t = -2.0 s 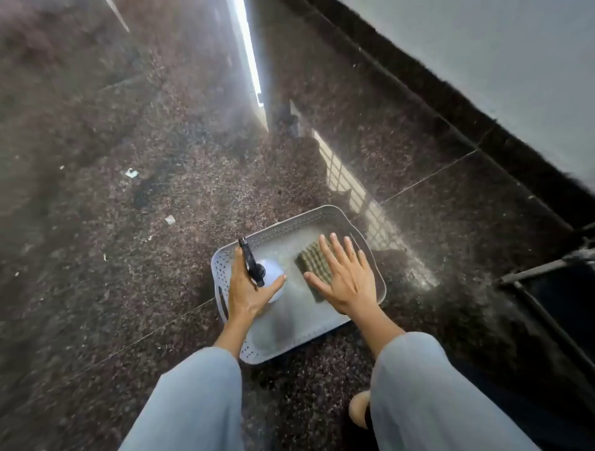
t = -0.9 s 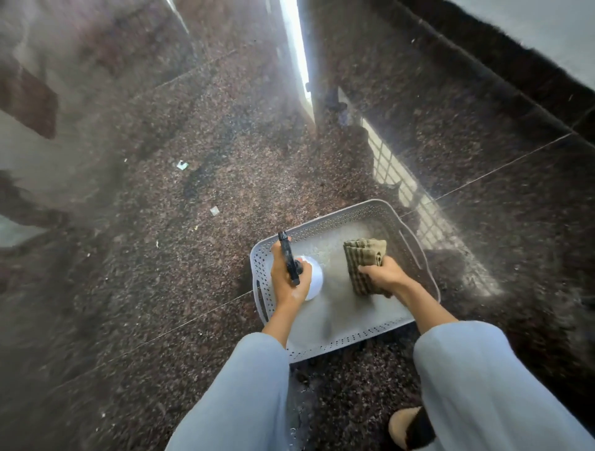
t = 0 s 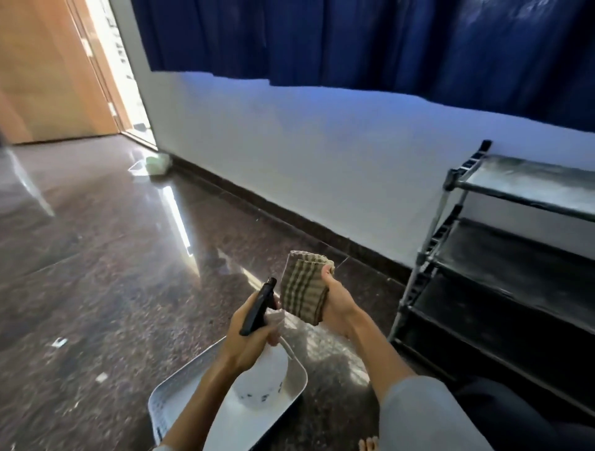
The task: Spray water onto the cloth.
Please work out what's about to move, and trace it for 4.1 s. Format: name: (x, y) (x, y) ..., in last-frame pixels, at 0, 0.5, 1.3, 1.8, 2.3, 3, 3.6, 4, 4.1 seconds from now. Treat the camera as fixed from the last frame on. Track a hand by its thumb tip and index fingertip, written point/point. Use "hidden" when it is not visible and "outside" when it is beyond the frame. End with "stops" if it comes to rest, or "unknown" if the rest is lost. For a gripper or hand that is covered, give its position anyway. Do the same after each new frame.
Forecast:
white spray bottle with black nozzle: (263, 358) (289, 363) (311, 359) (297, 361) (295, 372) (313, 354) (299, 354) (296, 351) (292, 353)
folded checkered cloth: (306, 286) (331, 281) (350, 268) (348, 268) (343, 268) (360, 263) (379, 267) (355, 277) (350, 280)
left hand: (271, 331)/(278, 306) (305, 321)/(305, 317) (333, 317)/(340, 312) (314, 322)/(316, 316) (313, 327)/(320, 326) (334, 311)/(339, 308) (318, 308)/(321, 306) (317, 309)/(316, 305) (313, 308)/(313, 304)
right hand: (325, 265)/(299, 276) (352, 260)/(319, 270) (369, 252)/(338, 258) (369, 251)/(338, 256) (365, 252)/(336, 255) (376, 249)/(355, 249) (394, 234)/(380, 234) unknown

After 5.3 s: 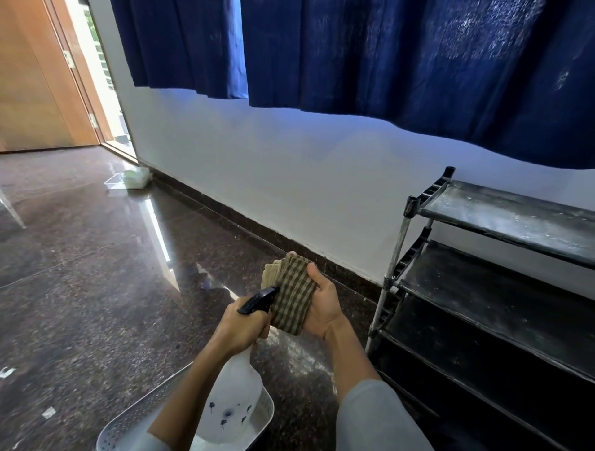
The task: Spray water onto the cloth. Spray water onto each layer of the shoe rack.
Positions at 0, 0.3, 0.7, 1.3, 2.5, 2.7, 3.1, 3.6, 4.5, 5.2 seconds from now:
white spray bottle with black nozzle: (234, 379) (242, 377) (232, 392) (241, 405) (423, 279) (434, 267) (472, 272) (493, 287) outside outside
folded checkered cloth: (290, 292) (292, 291) (296, 291) (300, 290) outside outside outside outside outside outside
left hand: (262, 325)/(265, 327) (268, 320)/(274, 320) (259, 339)/(268, 335) (266, 351)/(273, 349) (471, 220)/(469, 224) (476, 215)/(473, 218) (517, 228)/(526, 226) (556, 247)/(554, 241) outside outside
right hand: (305, 265)/(280, 260) (305, 263)/(283, 259) (311, 264)/(280, 268) (317, 263)/(284, 268) outside outside outside outside outside outside

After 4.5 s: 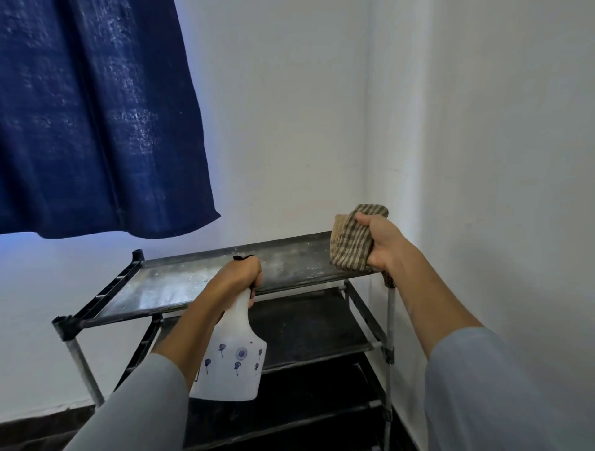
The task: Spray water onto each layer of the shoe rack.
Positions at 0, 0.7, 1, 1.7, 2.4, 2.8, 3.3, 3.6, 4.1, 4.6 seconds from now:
white spray bottle with black nozzle: (232, 338) (292, 320) (305, 304) (270, 313) (257, 329) (243, 334) (184, 389) outside outside outside
folded checkered cloth: (354, 239) (385, 238) (391, 236) (373, 242) (358, 244) (358, 249) (314, 289) (283, 336) (259, 344) (259, 344)
left hand: (254, 290)/(255, 283) (307, 272)/(313, 269) (317, 263)/(322, 257) (286, 273)/(292, 268) (284, 275)/(290, 281) (264, 282)/(269, 285) (207, 326)/(214, 321) (144, 377)/(154, 379) (119, 402)/(136, 401) (132, 396)/(140, 412)
right hand: (354, 219)/(342, 226) (385, 219)/(373, 227) (391, 217)/(380, 225) (375, 222)/(361, 229) (356, 226)/(349, 234) (356, 229)/(348, 238) (315, 268)/(298, 276) (289, 316)/(264, 324) (258, 328)/(252, 328) (263, 331)/(250, 327)

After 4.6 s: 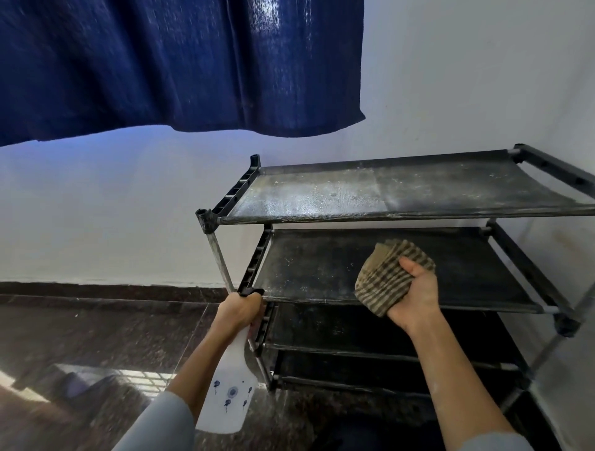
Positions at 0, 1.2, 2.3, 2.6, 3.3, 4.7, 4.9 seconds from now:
white spray bottle with black nozzle: (232, 372) (274, 326) (293, 357) (284, 360) (300, 355) (357, 324) (370, 321)
folded checkered cloth: (389, 275) (396, 275) (404, 273) (412, 275) (428, 274) (473, 273) (492, 275)
left hand: (259, 295)/(263, 309) (290, 256)/(291, 269) (300, 250)/(319, 272) (292, 259)/(302, 297) (313, 263)/(313, 295) (377, 243)/(385, 282) (389, 243)/(401, 275)
right hand: (395, 261)/(379, 255) (403, 259)/(386, 252) (410, 258)/(395, 253) (417, 260)/(401, 255) (434, 259)/(416, 253) (483, 261)/(467, 253) (504, 262)/(488, 252)

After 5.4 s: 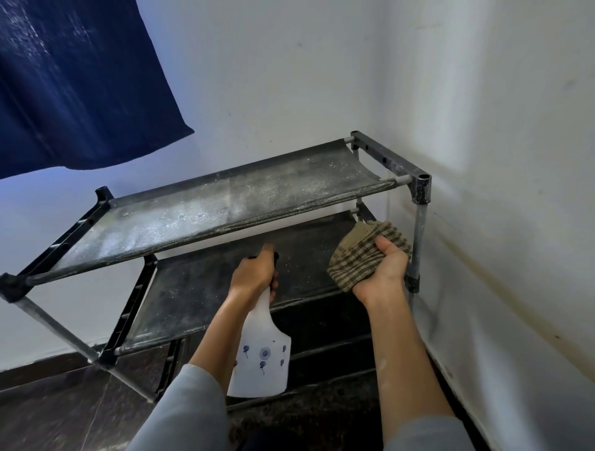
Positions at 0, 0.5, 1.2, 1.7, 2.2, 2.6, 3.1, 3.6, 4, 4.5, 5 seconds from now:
white spray bottle with black nozzle: (259, 336) (246, 362) (292, 333) (306, 306) (237, 379) outside outside outside outside outside outside
folded checkered cloth: (363, 254) (377, 253) (403, 270) (395, 272) (367, 276) (286, 303) (277, 355) (295, 356) (294, 357) (293, 362) (294, 368)
left hand: (274, 249)/(280, 271) (283, 270)/(285, 295) (327, 245)/(332, 269) (325, 219)/(332, 245) (269, 268)/(278, 302) (169, 352)/(193, 375) (157, 383)/(176, 411) (182, 377)/(185, 405) (175, 367)/(188, 384) (166, 364)/(180, 380) (173, 361)/(182, 383)
right hand: (369, 241)/(359, 231) (381, 236)/(371, 230) (404, 251)/(382, 246) (396, 252)/(380, 249) (370, 256)/(356, 251) (282, 276)/(268, 283) (276, 326)/(253, 345) (293, 329)/(276, 343) (293, 330)/(276, 345) (293, 334)/(275, 352) (293, 340)/(275, 358)

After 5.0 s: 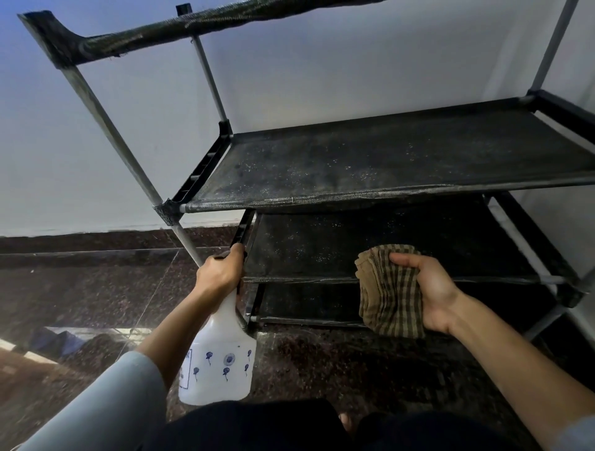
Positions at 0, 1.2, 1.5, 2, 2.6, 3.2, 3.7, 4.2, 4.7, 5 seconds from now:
white spray bottle with black nozzle: (221, 338) (255, 337) (274, 326) (290, 317) (277, 345) (313, 346) (348, 334) (370, 312) (394, 315) (392, 323)
folded checkered cloth: (391, 290) (422, 285) (438, 281) (449, 282) (461, 285) (496, 271) (514, 272) (528, 281) (558, 290) (562, 296)
left hand: (241, 244)/(245, 273) (284, 245)/(288, 267) (297, 233)/(302, 260) (315, 223)/(316, 255) (311, 249)/(299, 275) (352, 251)/(340, 273) (381, 242)/(386, 271) (407, 223)/(409, 251) (451, 229)/(453, 262) (446, 236)/(451, 269)
right hand: (394, 257)/(369, 272) (430, 251)/(399, 261) (449, 247)/(417, 256) (461, 249)/(432, 257) (475, 250)/(442, 258) (524, 244)/(486, 239) (541, 246)/(509, 237) (555, 252)/(512, 244) (592, 263)/(566, 251) outside/(568, 255)

